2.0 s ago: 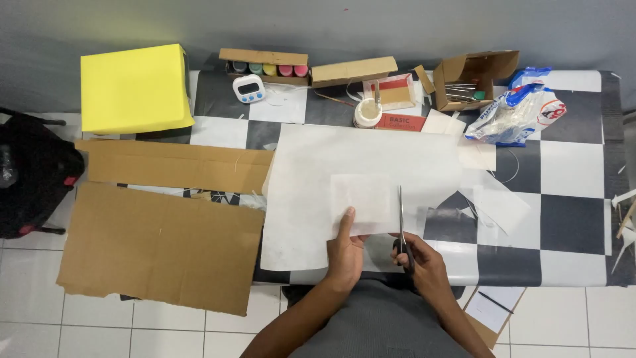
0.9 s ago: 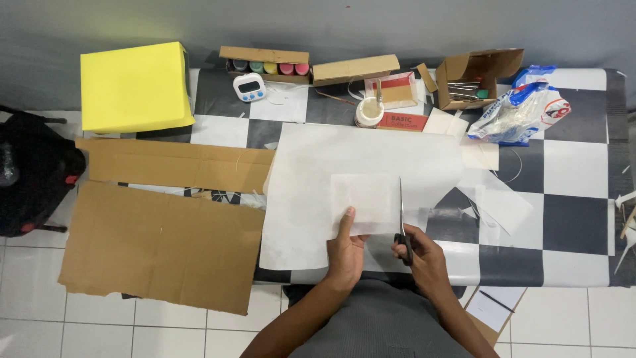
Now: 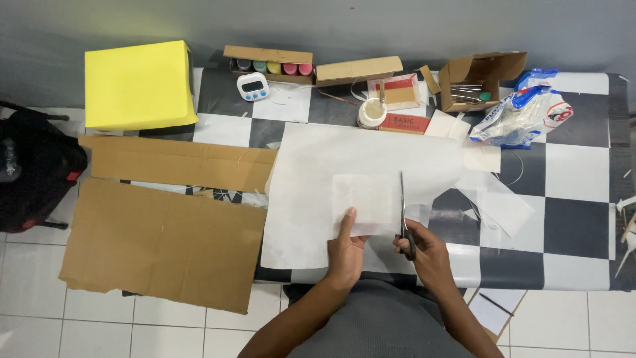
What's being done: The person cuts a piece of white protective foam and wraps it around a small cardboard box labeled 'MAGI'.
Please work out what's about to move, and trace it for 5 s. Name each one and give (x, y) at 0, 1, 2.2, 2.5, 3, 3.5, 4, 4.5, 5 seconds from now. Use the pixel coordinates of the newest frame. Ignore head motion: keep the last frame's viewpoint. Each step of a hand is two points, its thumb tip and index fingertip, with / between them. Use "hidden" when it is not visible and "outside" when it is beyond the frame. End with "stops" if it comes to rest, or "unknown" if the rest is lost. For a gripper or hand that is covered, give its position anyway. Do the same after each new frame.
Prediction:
black-handled scissors: (404, 219) (405, 214) (444, 227) (425, 216) (417, 205) (419, 202) (418, 200) (415, 198) (408, 196)
large white foam sheet: (365, 189) (366, 189) (349, 198) stops
small white square piece: (363, 203) (363, 204) (351, 224) stops
left hand: (352, 213)/(355, 208) (352, 215)/(354, 210) (337, 227)/(342, 226) stops
right hand: (398, 241)/(399, 221) (400, 237)/(401, 217) (459, 246)/(450, 243) (446, 227)/(430, 231) (437, 220)/(415, 213) (439, 216)/(419, 208) (439, 213)/(420, 206) (435, 211)/(417, 204) (428, 208)/(408, 201)

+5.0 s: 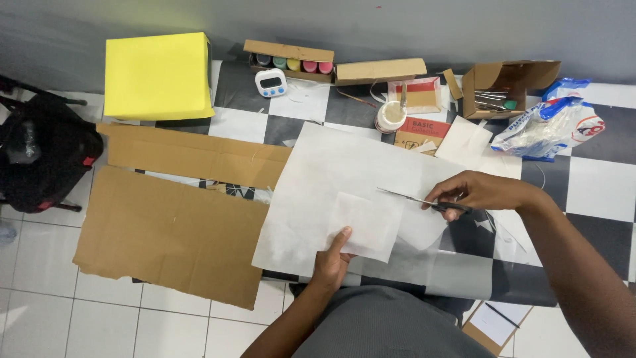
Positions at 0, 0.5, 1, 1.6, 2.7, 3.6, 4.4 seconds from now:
black-handled scissors: (424, 202) (420, 201) (420, 202) (412, 199) (405, 199) (401, 197) (395, 195)
right hand: (445, 215)/(424, 207) (441, 215)/(420, 206) (439, 218)/(420, 208) (426, 216)/(411, 206) (417, 214)/(404, 203) (413, 212)/(400, 202) (409, 211)/(396, 201)

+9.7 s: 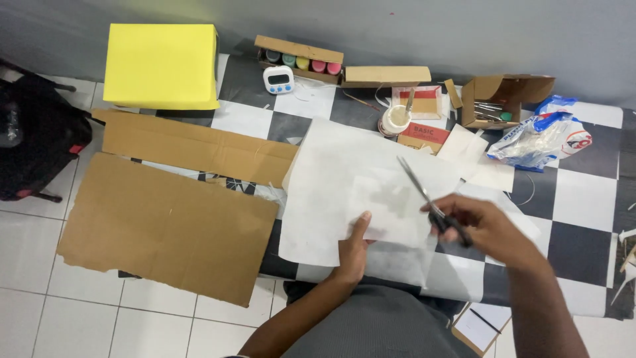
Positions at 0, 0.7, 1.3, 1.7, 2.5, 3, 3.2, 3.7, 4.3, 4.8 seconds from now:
black-handled scissors: (430, 204) (388, 274) (373, 260) (371, 258) (371, 264) (370, 264) (369, 263) (366, 273) (377, 278) (375, 248)
large white foam sheet: (366, 192) (380, 183) (379, 185) (382, 185) (382, 187) (384, 187) (384, 186) (382, 186) (383, 184) (389, 184)
small white square piece: (381, 207) (397, 193) (396, 196) (399, 195) (401, 197) (403, 197) (402, 198) (401, 197) (399, 198) (407, 202)
left hand: (368, 216)/(373, 213) (386, 205)/(382, 198) (384, 211)/(384, 201) (390, 206)/(386, 199) (390, 212)/(388, 203) (393, 207)/(389, 201) (393, 212)/(390, 203) (391, 208)/(389, 203) (381, 211)/(384, 201) (389, 204)/(385, 201)
right hand: (439, 235)/(425, 214) (401, 285)/(374, 292) (374, 274)/(359, 272) (371, 275)/(359, 272) (362, 289)/(360, 276) (360, 292)/(357, 274) (359, 293)/(357, 274) (362, 299)/(355, 277) (393, 304)/(361, 294) (380, 263)/(362, 262)

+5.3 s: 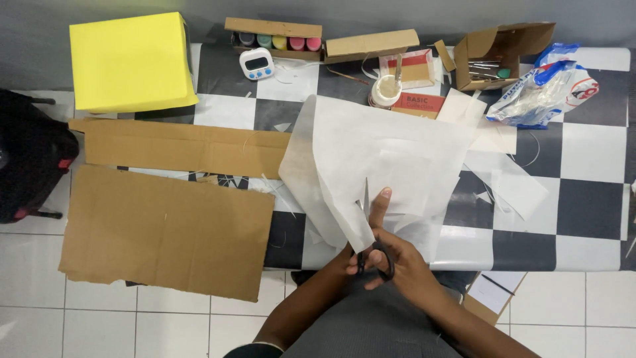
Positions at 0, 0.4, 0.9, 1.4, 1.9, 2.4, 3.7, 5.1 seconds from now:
black-handled scissors: (368, 229) (366, 233) (384, 247) (456, 211) (465, 193) (467, 210) (388, 246) (385, 242)
large white foam sheet: (382, 166) (381, 168) (379, 172) (375, 177) (377, 182) stops
small white square piece: (402, 182) (402, 185) (402, 180) (411, 194) (419, 198) (440, 206) stops
left hand: (353, 219)/(355, 218) (383, 182)/(383, 192) (382, 184)/(380, 179) (394, 199)/(372, 180) (341, 196)/(363, 194) (362, 218)/(345, 205) (364, 219)/(351, 206) (365, 216)/(350, 202)
right hand: (367, 249)/(353, 245) (357, 257)/(351, 245) (385, 264)/(374, 263) (423, 232)/(436, 215) (435, 210)/(447, 196) (435, 241)/(449, 210) (383, 271)/(371, 254) (376, 269)/(373, 251)

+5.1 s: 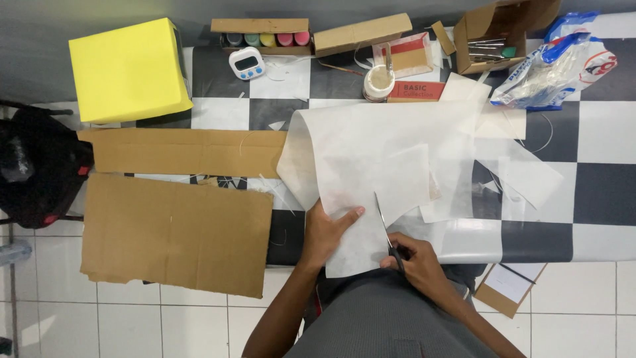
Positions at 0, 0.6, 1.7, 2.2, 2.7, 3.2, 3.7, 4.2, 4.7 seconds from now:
black-handled scissors: (388, 235) (387, 230) (381, 223) (378, 219) (377, 217) (376, 223) (413, 193) (412, 173) (396, 180)
large white foam sheet: (380, 174) (378, 175) (376, 175) (373, 174) (373, 175) (371, 174) (370, 159) (374, 160) (368, 168)
left hand: (363, 209)/(348, 195) (364, 213)/(352, 199) (365, 212)/(347, 203) (363, 212)/(345, 203) (361, 216)/(344, 205) (357, 216)/(338, 206) (339, 160)/(326, 156) (336, 164)/(331, 148) (334, 173)/(333, 155)
right hand: (379, 262)/(376, 244) (378, 257)/(374, 241) (369, 249)/(373, 234) (368, 245)/(371, 230) (366, 241)/(370, 229) (362, 248)/(364, 234) (414, 225)/(412, 192) (437, 187)/(416, 172) (413, 197)/(393, 182)

